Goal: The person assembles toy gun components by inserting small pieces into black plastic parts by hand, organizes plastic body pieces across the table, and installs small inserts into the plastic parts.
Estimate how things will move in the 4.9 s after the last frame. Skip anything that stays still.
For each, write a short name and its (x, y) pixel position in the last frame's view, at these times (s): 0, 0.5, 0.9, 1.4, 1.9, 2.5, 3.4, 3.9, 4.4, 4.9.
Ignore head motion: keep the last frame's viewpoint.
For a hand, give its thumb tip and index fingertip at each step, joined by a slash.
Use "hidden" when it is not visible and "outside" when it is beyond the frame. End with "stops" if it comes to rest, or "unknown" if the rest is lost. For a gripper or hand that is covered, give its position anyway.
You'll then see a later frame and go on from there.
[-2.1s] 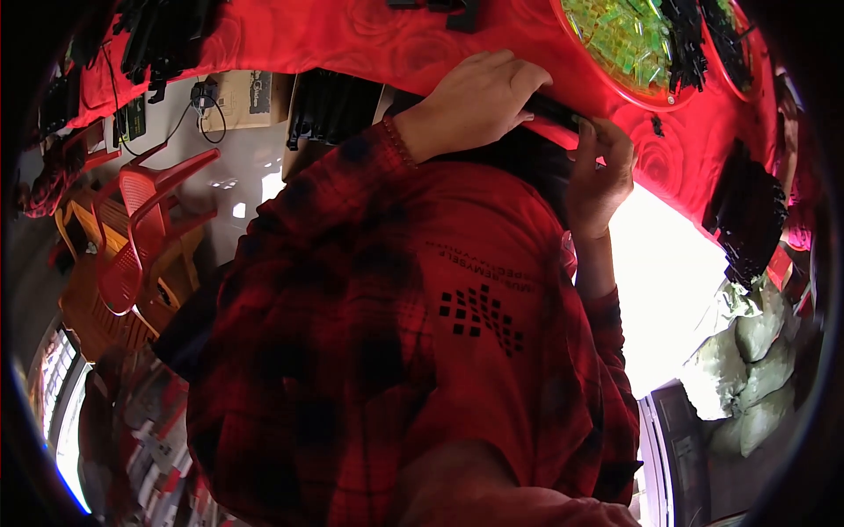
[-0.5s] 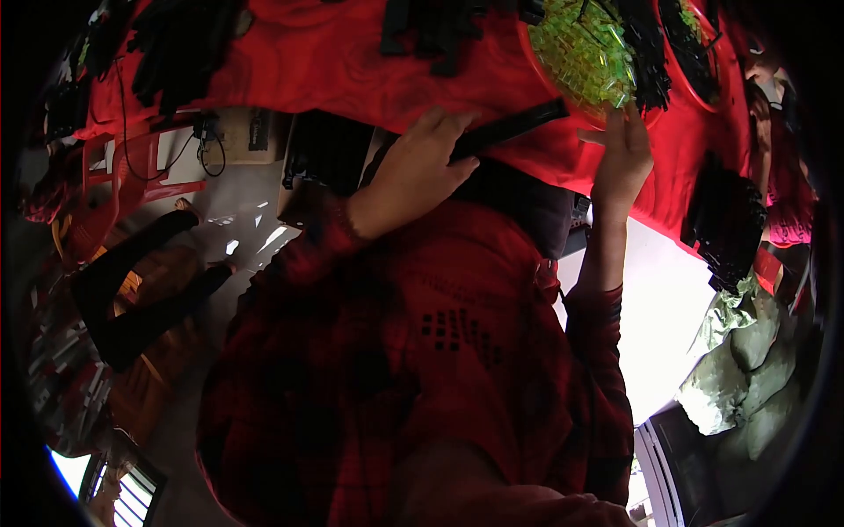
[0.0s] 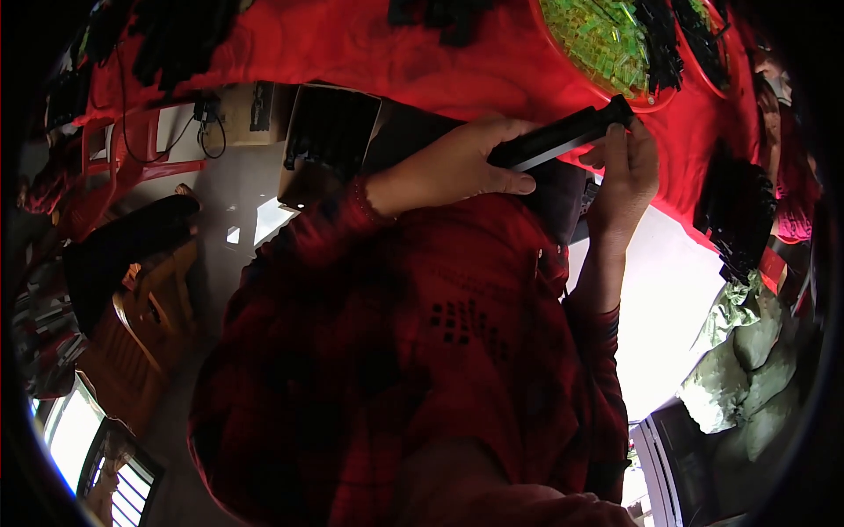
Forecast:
long black plastic toy gun part: (559, 136) (543, 184) (534, 173) (547, 148) (534, 147) (428, 137) hidden hidden hidden hidden
left hand: (527, 180)/(545, 133) (516, 167)/(544, 175) (515, 171)/(539, 173) (520, 178)/(535, 164) (508, 165)/(521, 154) (401, 151)/(415, 151) (326, 124)/(303, 120) (265, 87)/(242, 87) outside (397, 25)/outside
right hand: (616, 128)/(617, 118) (617, 163)/(617, 146) (575, 186)/(597, 168) (522, 195)/(548, 153) (517, 182)/(541, 155) (520, 163)/(536, 126) (585, 135)/(580, 119) (579, 137)/(576, 125) (578, 136)/(573, 122) (574, 134)/(583, 120)

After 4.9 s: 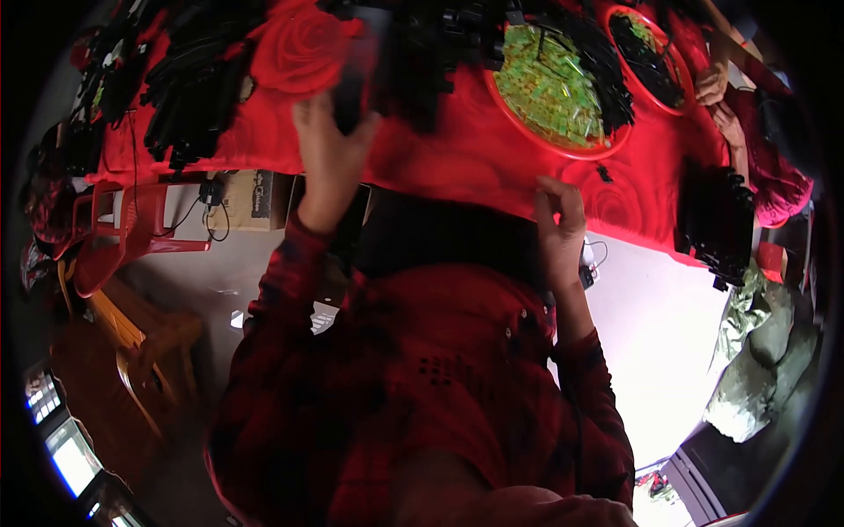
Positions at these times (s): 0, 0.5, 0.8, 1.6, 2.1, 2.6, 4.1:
long black plastic toy gun part: (356, 72) (536, 200) (530, 200) (522, 174) (496, 172) (492, 164) (506, 156)
left hand: (371, 119)/(342, 91) (507, 246)/(518, 203) (508, 186)/(529, 200) (500, 195)/(517, 157) (459, 147)/(510, 162) (467, 149)/(498, 149) (481, 151)/(502, 153)
right hand: (539, 196)/(545, 181) (581, 181)/(562, 180) (594, 170)/(568, 169) (595, 174)/(576, 172) (563, 106)/(546, 76) (551, 109)/(548, 94) (508, 161)/(508, 147)

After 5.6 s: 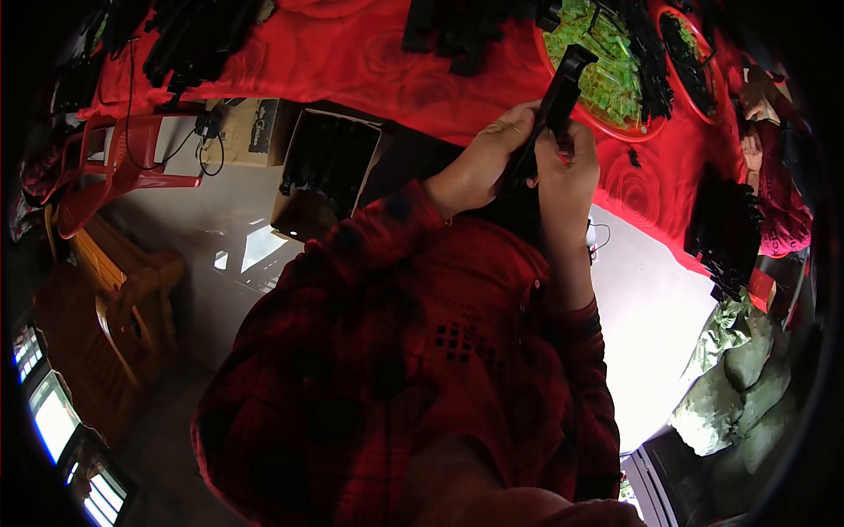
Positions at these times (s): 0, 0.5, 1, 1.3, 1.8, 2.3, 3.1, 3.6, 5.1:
long black plastic toy gun part: (550, 113) (553, 117) (550, 121) (550, 123) (561, 134) (548, 131) (527, 121) (525, 125) (508, 86)
small black plastic strip: hidden hidden hidden hidden hidden hidden (603, 8) (605, 14) (541, 134)
left hand: (522, 110)/(556, 111) (524, 118)/(550, 111) (523, 112)/(551, 119) (526, 109)/(556, 115) (532, 138)/(554, 127) (518, 135)/(538, 126) (505, 111)/(531, 130) (505, 111)/(531, 127) (545, 143)/(545, 118)
right hand: (543, 131)/(554, 120) (536, 131)/(542, 138) (543, 139)/(537, 125) (565, 135)/(549, 117) (555, 140)/(549, 141) (532, 144)/(533, 145) (594, 16)/(608, 20) (603, 27)/(602, 31) (556, 146)/(552, 142)

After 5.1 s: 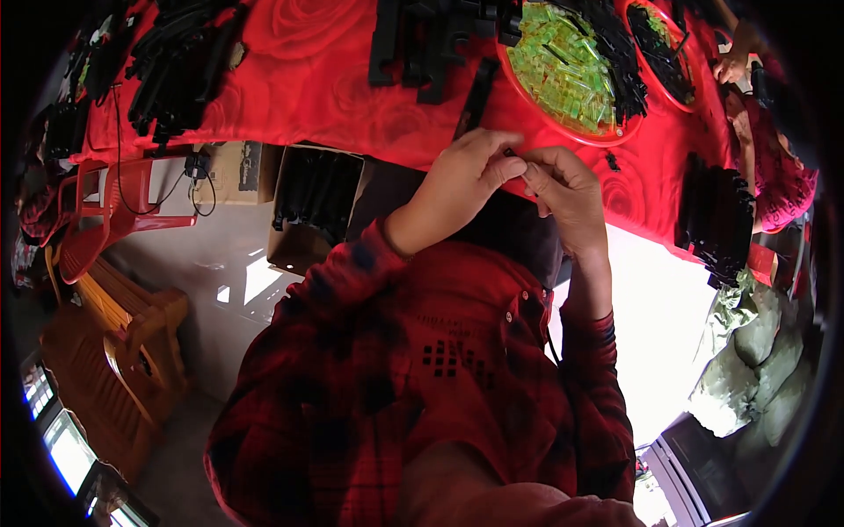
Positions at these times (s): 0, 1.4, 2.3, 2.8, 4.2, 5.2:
long black plastic toy gun part: (473, 105) (473, 105) (473, 105) (473, 105) (462, 129) (500, 161)
small translucent yellow-green insert: hidden (466, 126) hidden hidden (465, 121) (505, 154)
small black plastic strip: (513, 154) (558, 198) (534, 172) (545, 172) (527, 167) (576, 148)
left hand: (517, 164)/(515, 138) (532, 175)/(525, 171) (524, 177)/(532, 176) (509, 151)/(529, 159) (445, 150)/(458, 161) (469, 194)/(489, 196)
right hand: (528, 165)/(526, 160) (584, 203)/(575, 215) (613, 166)/(617, 154) (571, 169)/(561, 171) (540, 158)/(539, 150) (602, 150)/(598, 144)

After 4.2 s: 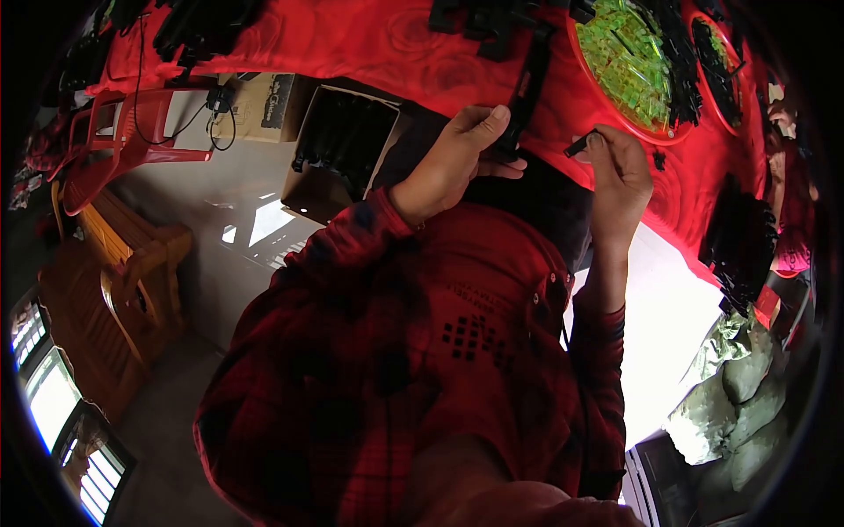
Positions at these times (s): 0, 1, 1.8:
long black plastic toy gun part: (525, 90) (567, 128) (557, 144)
small translucent yellow-green insert: (524, 84) (565, 125) hidden
small black plastic strip: (580, 144) (637, 136) hidden
left hand: (501, 108)/(510, 123) (524, 157)/(539, 164) (525, 168)/(528, 169)
right hand: (596, 138)/(595, 130) (662, 145)/(658, 138) (579, 133)/(583, 132)

